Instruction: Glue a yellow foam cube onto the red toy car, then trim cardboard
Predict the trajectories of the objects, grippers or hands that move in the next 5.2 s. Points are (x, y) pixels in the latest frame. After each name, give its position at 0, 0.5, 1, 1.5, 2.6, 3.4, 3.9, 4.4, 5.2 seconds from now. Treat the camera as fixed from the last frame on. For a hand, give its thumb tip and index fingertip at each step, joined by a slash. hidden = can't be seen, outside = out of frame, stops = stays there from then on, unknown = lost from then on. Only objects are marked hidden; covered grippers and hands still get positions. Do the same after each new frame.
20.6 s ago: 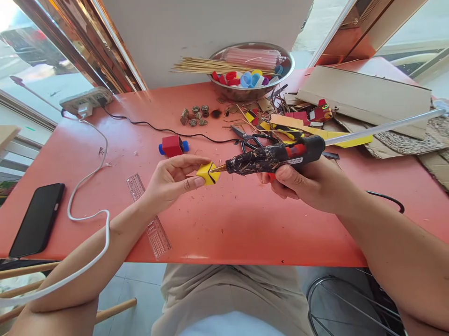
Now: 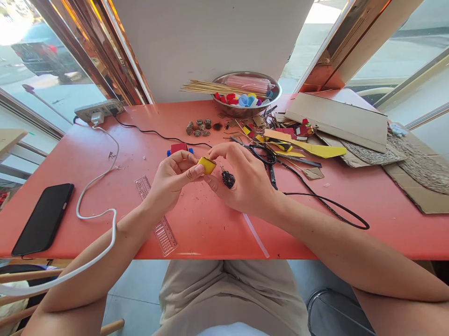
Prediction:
small yellow foam cube: (207, 166) (209, 159) (210, 156) (216, 151) (208, 165) (207, 168) (208, 170) (211, 173) (208, 165)
left hand: (214, 168)/(194, 165) (205, 153)/(205, 166) (193, 143)/(205, 160) (209, 181)/(207, 184) (203, 159)/(211, 165) (206, 165)/(209, 167) (218, 171)/(212, 166) (222, 180)/(210, 165) (205, 161)/(207, 168)
right hand: (204, 172)/(202, 166) (204, 158)/(212, 152) (209, 156)/(217, 149) (213, 150)/(221, 143) (206, 171)/(210, 158) (210, 171)/(205, 163) (204, 179)/(207, 169) (206, 179)/(203, 175) (209, 170)/(203, 158)

